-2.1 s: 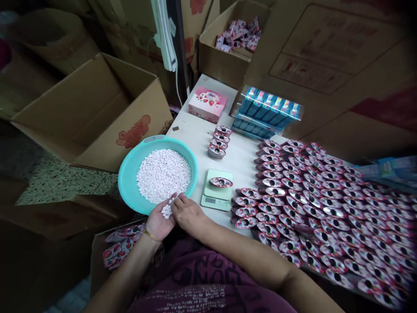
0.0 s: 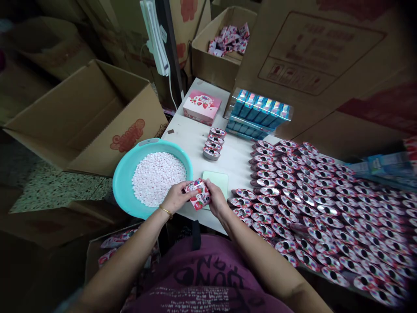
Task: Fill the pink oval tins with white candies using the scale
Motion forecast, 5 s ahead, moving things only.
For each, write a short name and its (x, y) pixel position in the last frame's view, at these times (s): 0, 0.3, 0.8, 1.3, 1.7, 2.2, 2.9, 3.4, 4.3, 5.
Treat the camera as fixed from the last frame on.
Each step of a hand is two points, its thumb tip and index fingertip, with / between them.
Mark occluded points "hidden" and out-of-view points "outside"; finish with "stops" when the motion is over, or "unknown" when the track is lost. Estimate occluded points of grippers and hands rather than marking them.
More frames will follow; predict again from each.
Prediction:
pink oval tin: (197, 193) (187, 197) (198, 180) (216, 179) (218, 184) (218, 184) (218, 184) (213, 182) (214, 191) (221, 183)
handful of white candies: hidden hidden hidden hidden hidden (152, 185) (160, 191) hidden hidden hidden
left hand: (197, 194)/(197, 182) (182, 195)/(182, 184) (195, 185)/(190, 176) (171, 186)/(167, 172) (176, 185)/(177, 181) (148, 179)/(148, 179) (160, 186)/(161, 183) (167, 179)/(164, 173) (213, 195)/(211, 184) (203, 197)/(204, 187)
right hand: (208, 180)/(199, 181) (199, 179)/(191, 184) (213, 170)/(210, 173) (221, 184)/(219, 185) (256, 185)/(251, 192) (250, 210)/(251, 206) (217, 191)/(213, 186) (217, 186)/(214, 175) (222, 186)/(220, 183) (218, 172)/(217, 160)

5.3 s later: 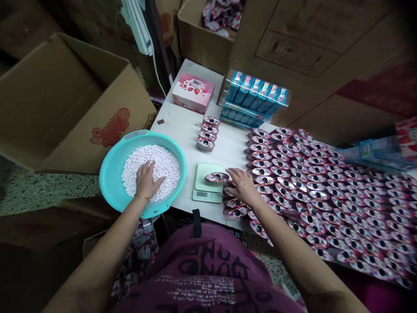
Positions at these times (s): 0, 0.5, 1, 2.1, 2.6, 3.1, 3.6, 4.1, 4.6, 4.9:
pink oval tin: (217, 177) (212, 174) (204, 151) stops
pink oval tin: (237, 212) (237, 212) (237, 212) (237, 212) (207, 175) (210, 171) (226, 123) stops
pink oval tin: (235, 203) (235, 203) (235, 203) (235, 203) (235, 203) (235, 203) (235, 203) (237, 212) (216, 185) (208, 182)
handful of white candies: hidden hidden hidden (148, 179) (156, 179) (159, 176) (149, 184) (163, 181) (164, 183) (162, 190)
left hand: (166, 178)/(157, 163) (171, 178)/(166, 168) (164, 168)/(162, 168) (145, 174)/(146, 170) (150, 173)/(154, 169) (154, 170)/(158, 165) (144, 180)/(147, 173) (159, 174)/(163, 169) (160, 177)/(165, 172) (159, 183)/(163, 178)
right hand: (229, 188)/(228, 171) (218, 179)/(214, 170) (231, 160)/(229, 155) (230, 176)/(225, 173) (211, 185)/(210, 170) (217, 176)/(213, 165) (238, 125)/(236, 121) (240, 215)/(238, 212) (220, 191)/(219, 191) (205, 192)/(203, 184)

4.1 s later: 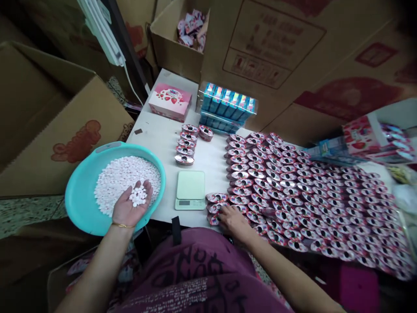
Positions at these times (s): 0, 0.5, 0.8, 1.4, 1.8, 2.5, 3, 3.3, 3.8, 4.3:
pink oval tin: (216, 219) (193, 195) (185, 192) (190, 191) stops
handful of white candies: (138, 196) (139, 198) (137, 206) (136, 221) (150, 213) (153, 220) (147, 233) (151, 231) (150, 224) (119, 214)
left hand: (133, 189)/(137, 183) (134, 192)/(139, 186) (133, 199)/(137, 193) (136, 214)/(141, 208) (152, 204)/(158, 198) (156, 210)/(163, 203) (151, 224)/(152, 220) (154, 221)/(156, 217) (152, 216)/(157, 211) (121, 207)/(122, 203)
right hand: (221, 220)/(219, 218) (198, 200)/(198, 200) (183, 203)/(181, 194) (141, 231)/(141, 228) (158, 214)/(156, 212) (167, 221)/(161, 214) (156, 234)/(156, 233) (162, 229)/(160, 227) (195, 191)/(191, 190) (200, 192)/(200, 180)

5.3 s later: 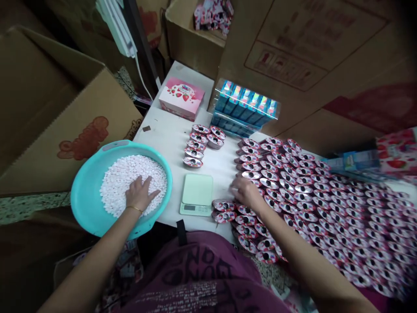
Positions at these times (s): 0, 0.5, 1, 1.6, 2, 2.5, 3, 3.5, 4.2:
pink oval tin: (225, 217) (210, 212) (195, 199) (195, 199) (195, 199) (195, 199) (195, 199) (191, 198) (215, 152)
handful of white candies: (121, 205) (120, 199) (136, 223) (144, 232) (158, 218) (149, 220) (139, 220) (157, 211) (141, 208)
left hand: (158, 191)/(151, 180) (122, 189)/(123, 189) (133, 212)/(134, 211) (146, 220)/(148, 217) (156, 209)/(161, 206) (146, 211)/(150, 208) (136, 211)/(139, 208) (157, 201)/(160, 200) (139, 199)/(142, 196)
right hand: (230, 190)/(229, 189) (216, 217)/(214, 218) (150, 238)/(144, 227) (149, 236)/(147, 232) (200, 201)/(195, 197) (205, 196)/(204, 193) (203, 200)/(203, 197) (187, 204)/(185, 191) (223, 173)/(221, 166)

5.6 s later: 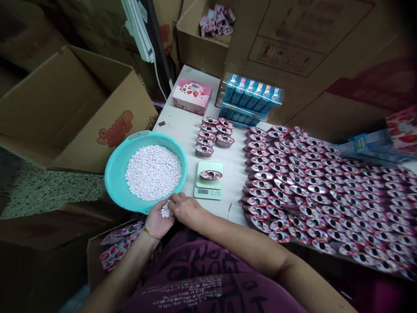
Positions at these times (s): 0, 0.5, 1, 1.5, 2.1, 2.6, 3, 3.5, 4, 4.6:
pink oval tin: (210, 175) (210, 175) (210, 175) (210, 175) (210, 175) (210, 174) (208, 175) (223, 147) stops
pink oval tin: (259, 225) (259, 225) (259, 225) (259, 225) (259, 225) (259, 225) (259, 225) (259, 225) (252, 222) (209, 175)
handful of white candies: (166, 210) (184, 188) (179, 189) (159, 188) (168, 189) (149, 183) (156, 181) (162, 181) (172, 179) (177, 197)
left hand: (170, 202)/(170, 198) (185, 181)/(189, 176) (179, 183)/(183, 178) (157, 182)/(160, 177) (168, 182)/(172, 177) (150, 176)/(151, 171) (156, 175)/(159, 170) (163, 176)/(165, 169) (174, 174)/(177, 168) (177, 189)/(180, 183)
right hand: (174, 208)/(173, 207) (212, 177)/(207, 177) (214, 175)/(208, 173) (236, 169)/(237, 167) (215, 172)/(212, 172) (215, 180)/(216, 165) (213, 181)/(210, 167) (239, 152)/(238, 146) (255, 226)/(253, 228) (187, 196)/(183, 188)

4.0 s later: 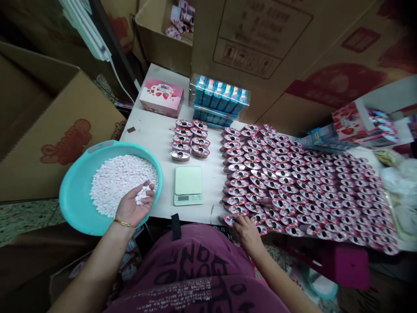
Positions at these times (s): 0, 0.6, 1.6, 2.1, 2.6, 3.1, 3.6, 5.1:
pink oval tin: (233, 222) (187, 182) (187, 182) (187, 182) (187, 182) (183, 183) (178, 192) (200, 159)
handful of white candies: (143, 195) (151, 214) (151, 211) (136, 215) (146, 212) (153, 208) hidden hidden
left hand: (145, 189)/(147, 182) (151, 204)/(153, 198) (154, 203)/(158, 197) (137, 208)/(140, 201) (147, 205)/(150, 199) (154, 196)/(156, 198) (162, 196)/(160, 181) (185, 177)/(175, 164)
right hand: (235, 226)/(234, 229) (161, 212)/(156, 203) (189, 184)/(184, 182) (204, 178)/(203, 176) (192, 185)/(193, 182) (170, 197)/(167, 184) (180, 186)/(177, 177) (201, 161)/(204, 155)

